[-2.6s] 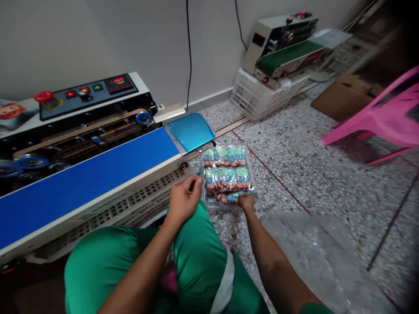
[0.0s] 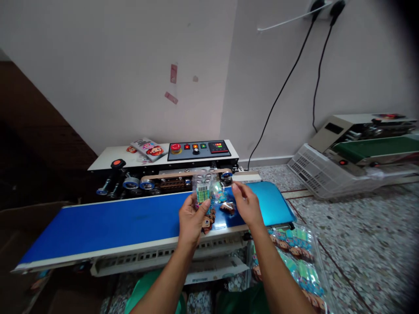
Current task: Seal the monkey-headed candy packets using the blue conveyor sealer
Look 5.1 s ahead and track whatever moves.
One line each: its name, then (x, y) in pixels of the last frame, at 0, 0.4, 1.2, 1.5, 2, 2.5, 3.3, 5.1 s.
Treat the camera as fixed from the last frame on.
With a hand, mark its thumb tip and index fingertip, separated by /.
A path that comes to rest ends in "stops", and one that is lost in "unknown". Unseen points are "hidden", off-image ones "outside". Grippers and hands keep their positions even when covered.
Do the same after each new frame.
small bunch of monkey candy packets: (204, 200) (209, 201) (207, 201) (207, 204) (201, 201) (204, 202) (241, 192) hidden
monkey-headed candy packet: (225, 198) (182, 197) (182, 197) (182, 197) hidden hidden hidden hidden
monkey-headed candy packet: hidden hidden (242, 190) (226, 196) (174, 203) (174, 203) hidden hidden
monkey-headed candy packet: hidden hidden hidden hidden (246, 191) (225, 193) (142, 208) hidden
left hand: (209, 201)/(204, 194) (213, 201)/(208, 197) (210, 201)/(206, 200) (209, 201)/(204, 196) (206, 200)/(203, 196) (210, 202)/(203, 199) (215, 204)/(208, 195) (297, 288)/(300, 280)
right hand: (233, 187)/(230, 183) (237, 187)/(228, 187) (252, 185)/(250, 188) (234, 183)/(231, 183) (251, 183)/(246, 183) (232, 183)/(230, 181) (247, 184)/(247, 182) (307, 312)/outside

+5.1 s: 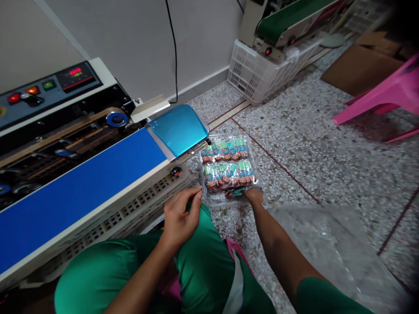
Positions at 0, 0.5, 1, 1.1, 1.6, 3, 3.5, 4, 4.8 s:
large bunch of monkey candy packets: (236, 193) (239, 193) (242, 194) (247, 196) (251, 201) (227, 182) (247, 197) outside hidden
left hand: (199, 198)/(202, 191) (197, 199)/(199, 192) (202, 200)/(204, 194) (204, 200)/(206, 194) (250, 223)/(242, 171) (239, 197)/(229, 193) (253, 220)/(240, 211) outside/(266, 308) unknown

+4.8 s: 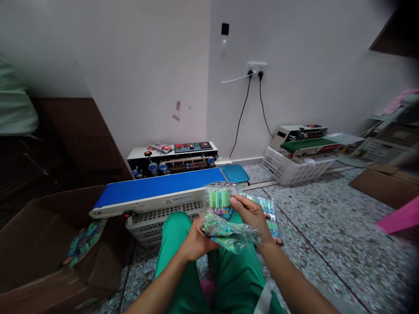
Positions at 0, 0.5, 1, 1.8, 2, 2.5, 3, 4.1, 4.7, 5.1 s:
large bunch of monkey candy packets: (226, 230) (217, 211) (209, 192) (202, 174) stops
monkey-headed candy packet: hidden (249, 185) (223, 168) (197, 165) (190, 164) (190, 164) (190, 164) hidden hidden hidden
monkey-headed candy packet: hidden hidden hidden hidden hidden (219, 158) (214, 165) (158, 168) (158, 168) hidden
left hand: (228, 249)/(226, 222) (224, 228)/(219, 212) unknown
right hand: (232, 200)/(228, 197) (255, 179)/(251, 178) (227, 162)/(226, 165) (211, 159)/(209, 160) (206, 163)/(201, 164) (223, 158)/(221, 159) (218, 164)/(218, 166) (210, 159)/(207, 161) (226, 160)/(226, 162) (219, 163)/(219, 165)

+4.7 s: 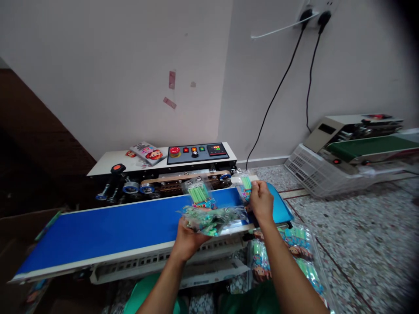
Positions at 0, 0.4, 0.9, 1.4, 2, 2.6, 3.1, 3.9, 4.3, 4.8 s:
large bunch of monkey candy packets: (208, 216) (212, 220) (215, 222) (213, 220) (215, 222) (205, 214) (197, 209) (196, 207) (198, 206) (195, 204)
monkey-headed candy packet: (245, 190) (231, 190) (186, 202) (186, 202) (186, 202) hidden hidden hidden hidden hidden
monkey-headed candy packet: hidden hidden hidden (248, 189) (221, 199) (221, 199) (221, 199) hidden hidden hidden
monkey-headed candy packet: hidden hidden hidden hidden hidden (246, 191) (223, 199) (138, 217) (138, 217) hidden
left hand: (216, 232)/(210, 217) (223, 239)/(215, 219) (222, 238)/(217, 221) (219, 234)/(215, 219) (222, 239)/(218, 222) (215, 226)/(210, 218) (204, 216)/(197, 204) (203, 211)/(198, 206) (205, 212)/(200, 204) (204, 210)/(200, 212)
right hand: (255, 183)/(251, 184) (239, 183)/(238, 185) (218, 202)/(210, 199) (254, 182)/(249, 186) (227, 187)/(221, 186) (254, 184)/(252, 186) (228, 187)/(228, 186) (211, 204)/(210, 204) (214, 202)/(212, 204) (250, 186)/(249, 185)

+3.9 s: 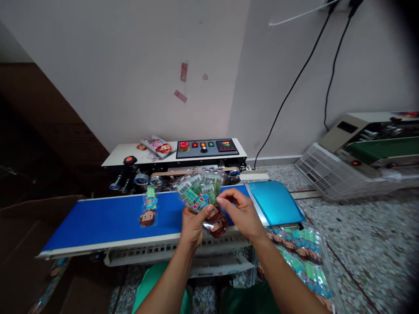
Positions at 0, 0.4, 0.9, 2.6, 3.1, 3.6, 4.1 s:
monkey-headed candy packet: hidden hidden (253, 189) (116, 208) hidden hidden hidden
monkey-headed candy packet: hidden hidden hidden (256, 187) (241, 189) (201, 197) (145, 207)
left hand: (212, 206)/(207, 201) (214, 207)/(208, 199) (213, 205)/(209, 207) (216, 208)/(214, 205) (218, 209)/(217, 206) (218, 210)/(214, 203) (220, 210)/(215, 199)
right hand: (221, 199)/(220, 199) (223, 198)/(221, 199) (261, 183)/(259, 183) (265, 180)/(258, 182) (249, 182)/(248, 184) (227, 194)/(226, 191) (232, 190)/(235, 194)

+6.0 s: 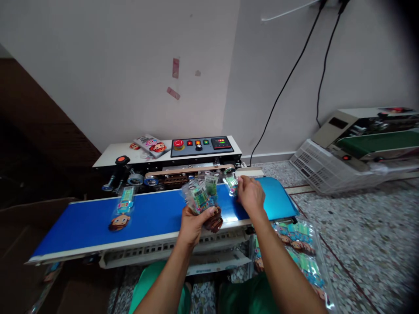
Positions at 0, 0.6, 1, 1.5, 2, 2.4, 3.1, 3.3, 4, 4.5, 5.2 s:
monkey-headed candy packet: (232, 186) (179, 195) (179, 195) (179, 195) hidden hidden hidden hidden hidden hidden hidden
monkey-headed candy packet: hidden hidden (240, 187) (201, 195) (146, 206) (146, 206) hidden hidden hidden hidden hidden
monkey-headed candy packet: hidden hidden hidden hidden (239, 186) (243, 188) (172, 201) (172, 201) (172, 201) hidden hidden
monkey-headed candy packet: hidden hidden hidden hidden hidden hidden (239, 186) (251, 190) (193, 198) (149, 205) (149, 205)
monkey-headed candy packet: hidden hidden hidden hidden hidden hidden hidden hidden hidden (241, 186) (230, 193)
left hand: (215, 207)/(215, 209) (212, 205)/(208, 203) (213, 206)/(205, 198) (213, 207)/(206, 195) (210, 203)/(206, 198) (212, 204)/(207, 198) (206, 202)/(202, 195) stops

